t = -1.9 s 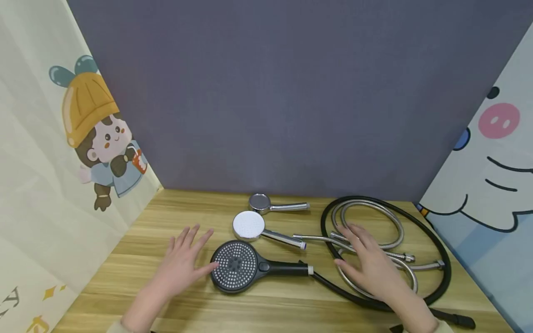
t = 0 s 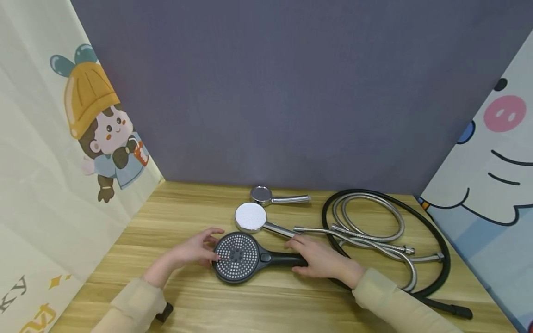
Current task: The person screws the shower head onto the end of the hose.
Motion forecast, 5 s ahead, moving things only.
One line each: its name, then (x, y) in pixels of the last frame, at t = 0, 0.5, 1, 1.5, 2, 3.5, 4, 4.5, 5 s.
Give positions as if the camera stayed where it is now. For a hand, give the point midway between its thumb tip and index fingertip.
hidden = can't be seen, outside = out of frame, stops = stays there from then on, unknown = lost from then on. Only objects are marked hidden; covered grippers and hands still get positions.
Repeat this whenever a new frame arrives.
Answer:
black shower head: (255, 258) (256, 258) (261, 254) (264, 246) (269, 241) (278, 218) (271, 213) stops
left hand: (222, 247) (222, 250) (227, 246) (229, 238) (232, 231) (250, 239) (281, 244) (294, 239) (295, 231)
right hand: (291, 261) (291, 265) (297, 260) (302, 253) (308, 247) (318, 234) (310, 233) (306, 232) (302, 234)

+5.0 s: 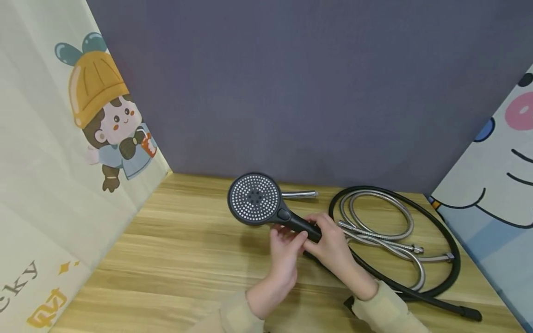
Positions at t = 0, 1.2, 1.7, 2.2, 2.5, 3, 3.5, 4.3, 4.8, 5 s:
black shower head: (272, 208) (274, 207) (272, 206) (266, 208) (257, 208) (246, 209) (236, 207) (234, 205) stops
left hand: (300, 227) (298, 228) (297, 229) (287, 233) (279, 231) (266, 233) (257, 228) (256, 227) stops
right hand: (306, 231) (304, 236) (309, 238) (324, 244) (324, 251) (319, 257) (316, 265) (318, 262) (322, 256) (325, 254)

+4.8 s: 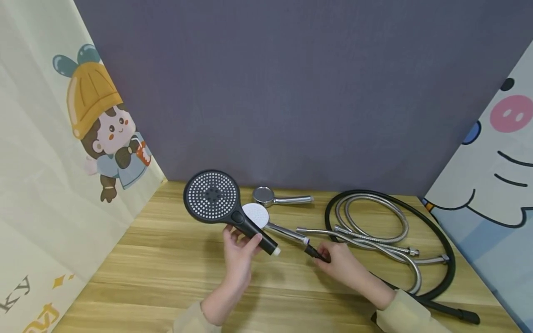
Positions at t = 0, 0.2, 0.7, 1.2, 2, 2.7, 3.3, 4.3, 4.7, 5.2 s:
black shower head: (227, 210) (228, 210) (231, 206) (244, 203) (254, 207) stops
left hand: (250, 230) (249, 230) (254, 227) (268, 223) (281, 222) (281, 224) stops
right hand: (320, 261) (322, 258) (327, 253) (327, 252) (327, 255) (325, 256) (324, 257) (322, 256) stops

